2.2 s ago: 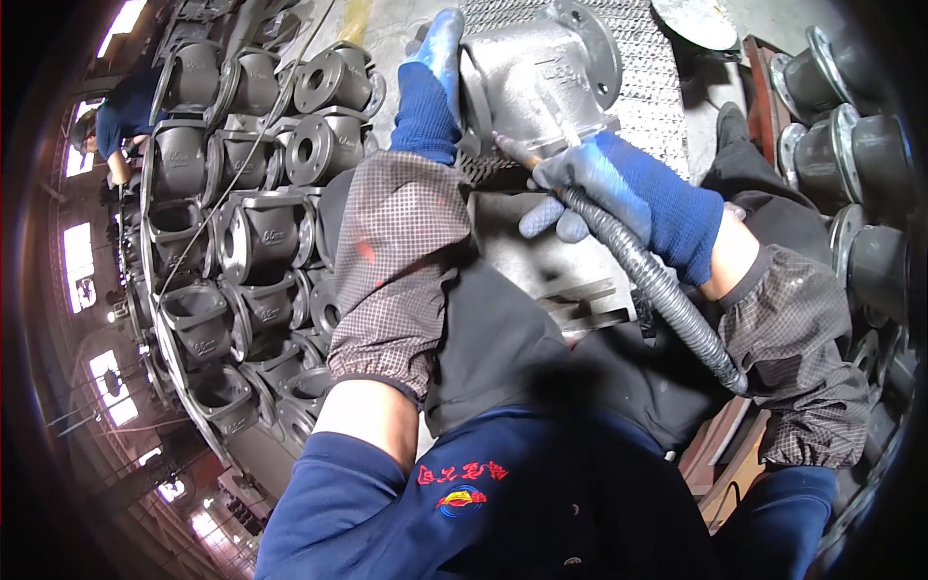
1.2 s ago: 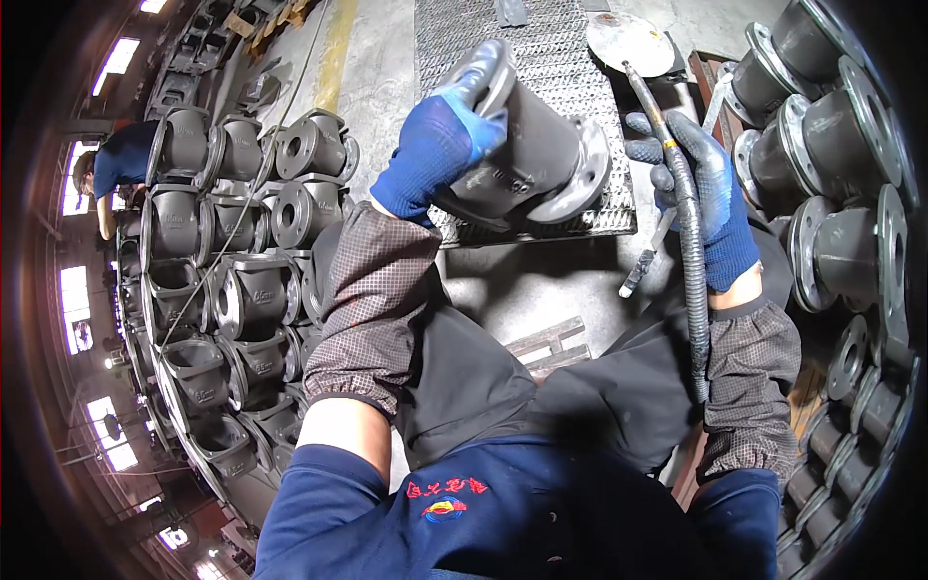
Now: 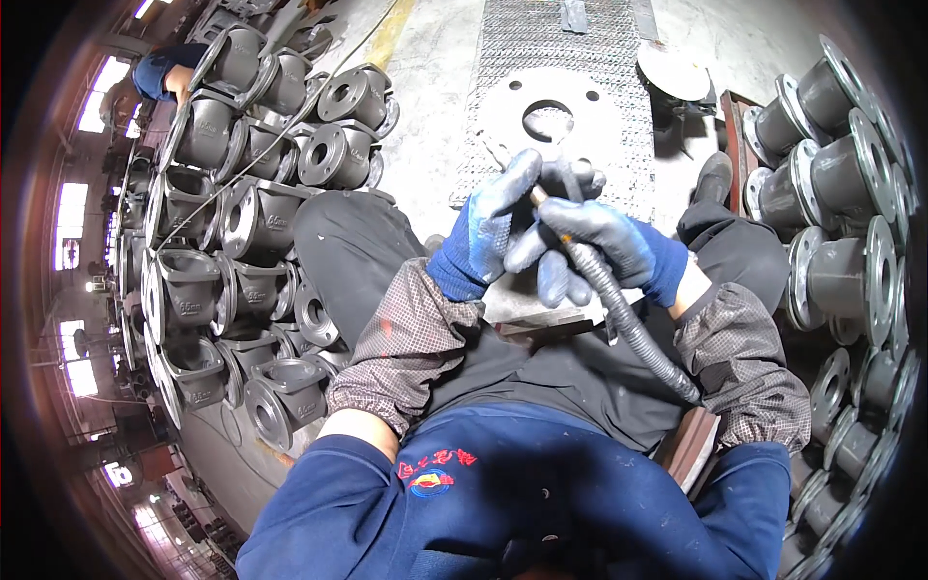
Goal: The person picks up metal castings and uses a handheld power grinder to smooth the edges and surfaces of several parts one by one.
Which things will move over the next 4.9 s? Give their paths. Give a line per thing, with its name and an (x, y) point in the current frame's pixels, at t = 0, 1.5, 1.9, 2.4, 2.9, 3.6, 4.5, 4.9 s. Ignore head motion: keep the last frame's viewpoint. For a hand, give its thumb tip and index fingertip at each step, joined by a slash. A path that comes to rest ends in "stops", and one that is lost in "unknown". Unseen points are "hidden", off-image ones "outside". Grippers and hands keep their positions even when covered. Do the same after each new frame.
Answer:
grey flanged valve casting: (548, 130) (554, 136) (561, 142) (558, 141) (621, 140) (583, 148) (542, 121) (531, 144)
pencil grinder with ribbed hose: (577, 249) (600, 294) stops
long thin metal scraper: (574, 191) (585, 204) (633, 148) (687, 146) (720, 145) (700, 114) (566, 54) (576, 63)
left hand: (526, 151)/(584, 163) (527, 67)/(498, 65) (556, 72)/(537, 74) (505, 91)/(510, 108) (640, 111)/(620, 108) (539, 78)/(559, 99) (480, 83)/(504, 100) (541, 97)/(532, 38)
right hand: (550, 209)/(527, 256) (571, 221)/(561, 247) (600, 146)/(576, 175) (633, 101)/(633, 102) (697, 137)/(688, 140) (653, 140)/(652, 106) (542, 68)/(562, 57) (549, 91)/(543, 77)

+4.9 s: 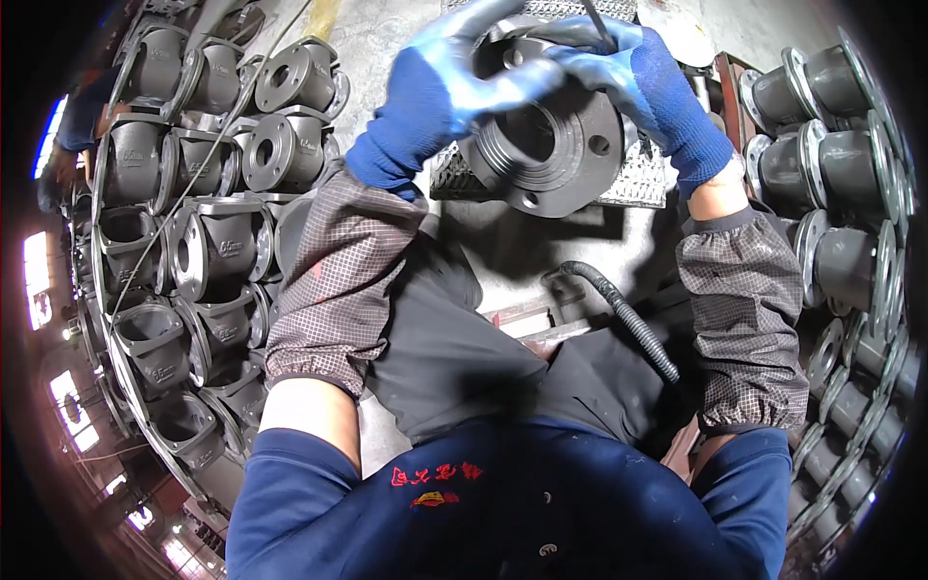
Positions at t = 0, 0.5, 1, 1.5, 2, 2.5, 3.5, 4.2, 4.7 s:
grey flanged valve casting: (539, 130) (567, 133) (567, 92) (565, 98) (569, 101) (566, 102) (577, 103) (578, 105) (514, 99)
long thin metal scraper: (597, 26) (690, 75) (694, 94) (735, 119) (783, 99) (782, 98) hidden (693, 78) (553, 12)
left hand: (557, 71)/outside (605, 102)/(576, 82) (601, 42)/(572, 43) (607, 44)/(575, 44) (616, 45)/(587, 39) (612, 43)/(583, 41) (628, 49)/(590, 44) (612, 46)/(602, 18) (514, 9)/(505, 14)
right hand: (564, 62)/(548, 41) (661, 83)/(659, 73) (718, 111)/(710, 96) (676, 97)/(676, 93) (674, 109)/(655, 94) (674, 122)/(668, 108) (661, 99)/(666, 87) (711, 81)/(705, 73) (544, 21)/outside

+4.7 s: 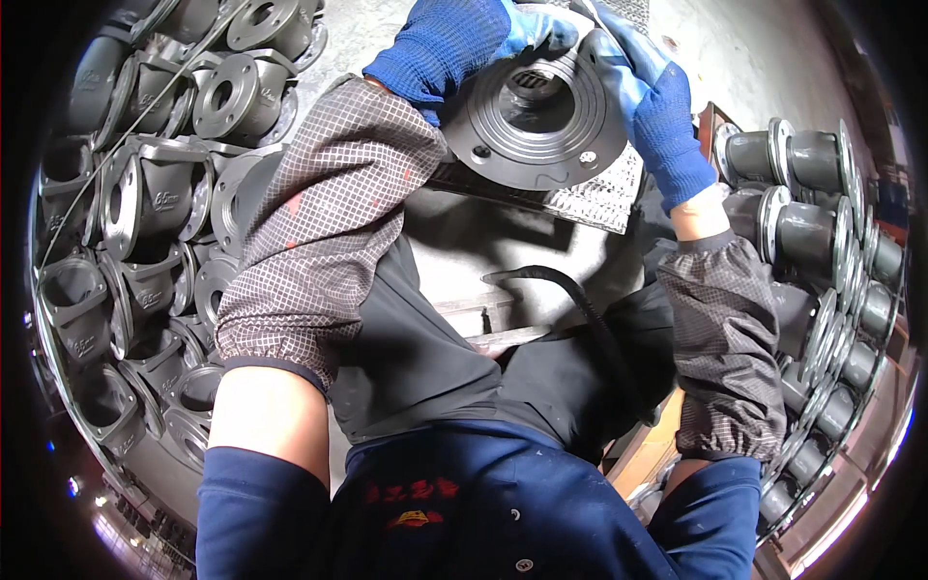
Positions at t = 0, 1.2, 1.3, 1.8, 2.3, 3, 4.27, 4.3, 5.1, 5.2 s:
grey flanged valve casting: (534, 104) (473, 72) (479, 68) (562, 121) (532, 92) (612, 257) (764, 393) (767, 389) hidden hidden
pencil grinder with ribbed hose: (577, 293) (577, 293) (577, 293) (577, 293) (577, 293) (577, 293) (577, 293) (577, 293) (598, 319) (585, 302)
long thin metal scraper: (609, 36) outside outside (647, 183) (597, 202) (718, 318) (723, 422) (722, 419) (672, 300) (659, 276)
left hand: (573, 18)/(556, 18) outside/(415, 13) (425, 14)/(416, 23) (597, 70)/(606, 39) (547, 35)/(539, 58) (669, 260)/(654, 250) (752, 380)/(741, 374) (735, 370)/(723, 362) (541, 306)/(526, 297) (544, 295)/(532, 288)
right hand: (598, 41)/(590, 11) (565, 9)/(556, 5) (587, 21)/(578, 15) (633, 188)/(609, 188) (645, 131)/(613, 136) (711, 309)/(698, 311) (773, 435)/(770, 432) (772, 435)/(770, 431) (810, 218)/(798, 168) (722, 149)/(702, 119)

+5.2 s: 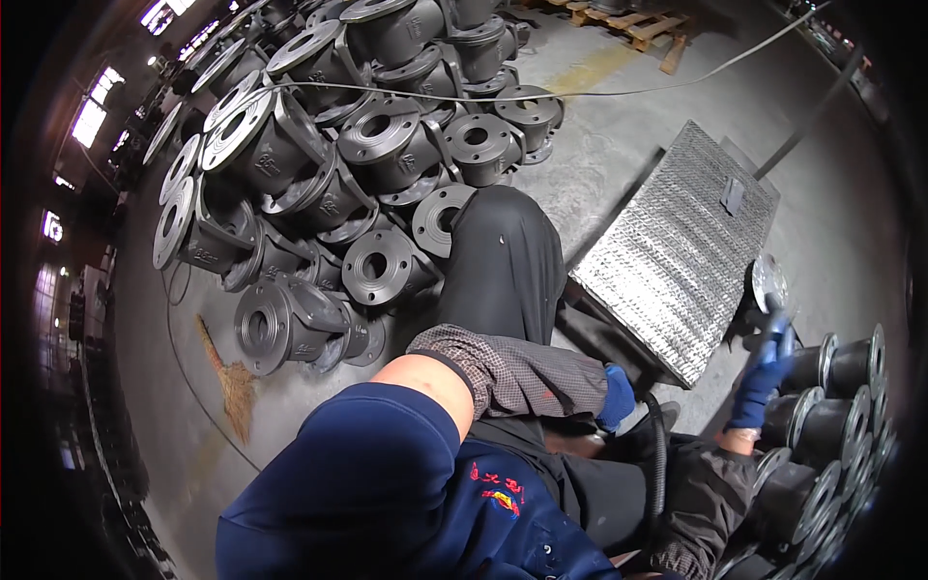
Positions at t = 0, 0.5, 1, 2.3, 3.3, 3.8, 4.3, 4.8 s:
grey flanged valve casting: (528, 119) (528, 119) (528, 119) (570, 216) (550, 222) (556, 182) (636, 202) (663, 270)
pencil grinder with ribbed hose: (655, 413) (634, 427) stops
long thin metal scraper: (705, 430) (676, 295) (664, 292) (677, 236) (607, 194) (614, 211) (707, 257) (744, 321)
left hand: (616, 412)/(609, 405) (623, 299)/(611, 280) (568, 140)/(552, 133) (580, 179)/(563, 186) (535, 175)/(520, 185) (569, 133)/(536, 140) (630, 144)/(612, 161) (669, 236)/(678, 205)
right hand: (778, 315)/(771, 298) (671, 286)/(678, 297) (668, 285)/(686, 266) (671, 241)/(673, 238) (598, 209)/(596, 207) (611, 189)/(607, 186) (688, 206)/(687, 206) (745, 267)/(738, 263)

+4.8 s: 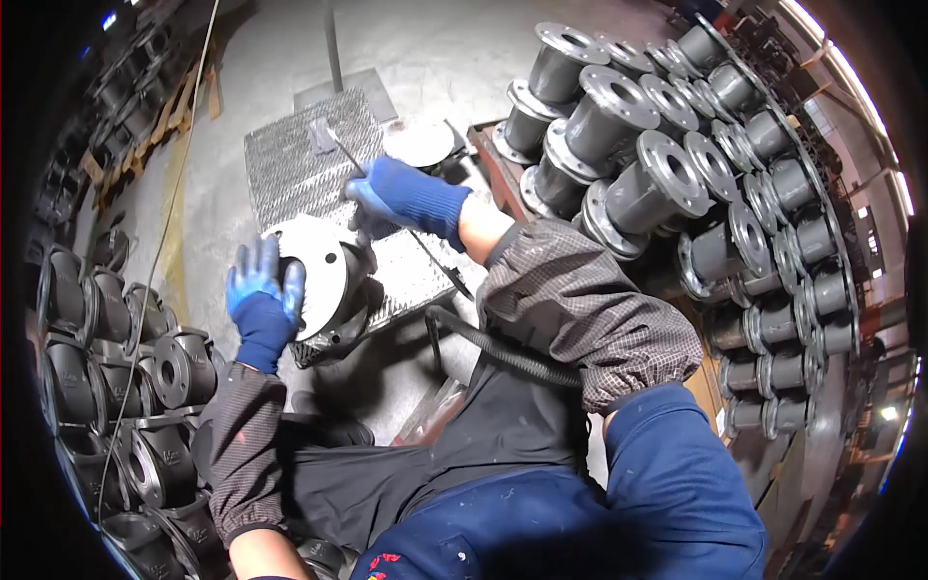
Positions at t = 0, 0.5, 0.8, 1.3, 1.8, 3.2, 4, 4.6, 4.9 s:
grey flanged valve casting: (316, 283) (298, 281) (284, 277) (297, 288) (295, 288) (304, 302) (266, 314) (279, 303) (284, 285)
long thin metal scraper: (399, 215) (434, 232) (437, 212) (392, 217) (388, 215) (375, 221) (324, 264) (412, 229) (397, 254)
left hand: (281, 268)/(259, 241) (354, 342)/(344, 310) (274, 288)/(276, 294) (235, 283)/(227, 278) (243, 261)/(252, 268) (261, 286)/(267, 262) (299, 315)/(239, 274) (274, 317)/(226, 293) (262, 297)/(230, 282)
right hand: (340, 196)/(339, 196) (377, 193)/(387, 211) (368, 172)/(365, 175) (363, 203)/(347, 191) (365, 196)/(359, 188) (351, 220)/(336, 212) (296, 252)/(289, 256) (355, 186)/(364, 213) (359, 229)/(371, 250)

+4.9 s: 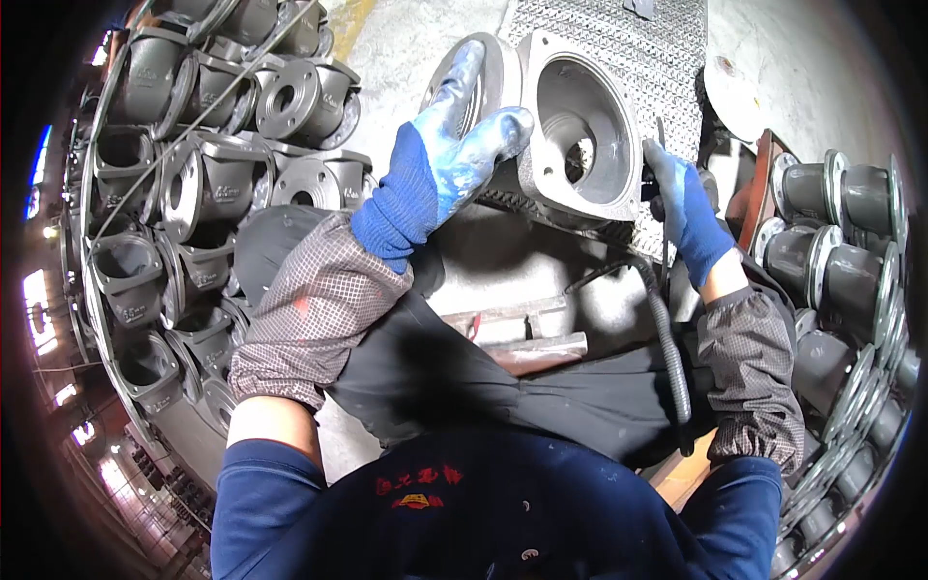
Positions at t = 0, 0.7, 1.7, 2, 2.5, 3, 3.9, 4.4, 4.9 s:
grey flanged valve casting: (551, 130) (477, 119) (509, 143) (550, 144) (586, 154) (584, 156) (550, 149) (525, 145) (547, 154)
long thin metal scraper: (664, 203) (596, 188) (620, 212) (692, 220) (761, 222) (759, 218) (628, 98) (670, 66) (617, 91)
left hand: (516, 122)/(471, 62) (376, 93)/(405, 87) (413, 91)/(433, 100) (474, 119)/(479, 74) (543, 123)/(522, 61) (526, 126)/(533, 72) (478, 99)/(489, 69) (444, 98)/(445, 63) (478, 107)/(495, 66)
right hand: (655, 144)/(640, 168) (588, 115)/(566, 131) (612, 176)/(608, 136) (677, 123)/(656, 120) (668, 143)/(673, 132) (660, 135)/(667, 139) (594, 77)/(615, 86) (646, 63)/(643, 71) (519, 76)/(554, 10)

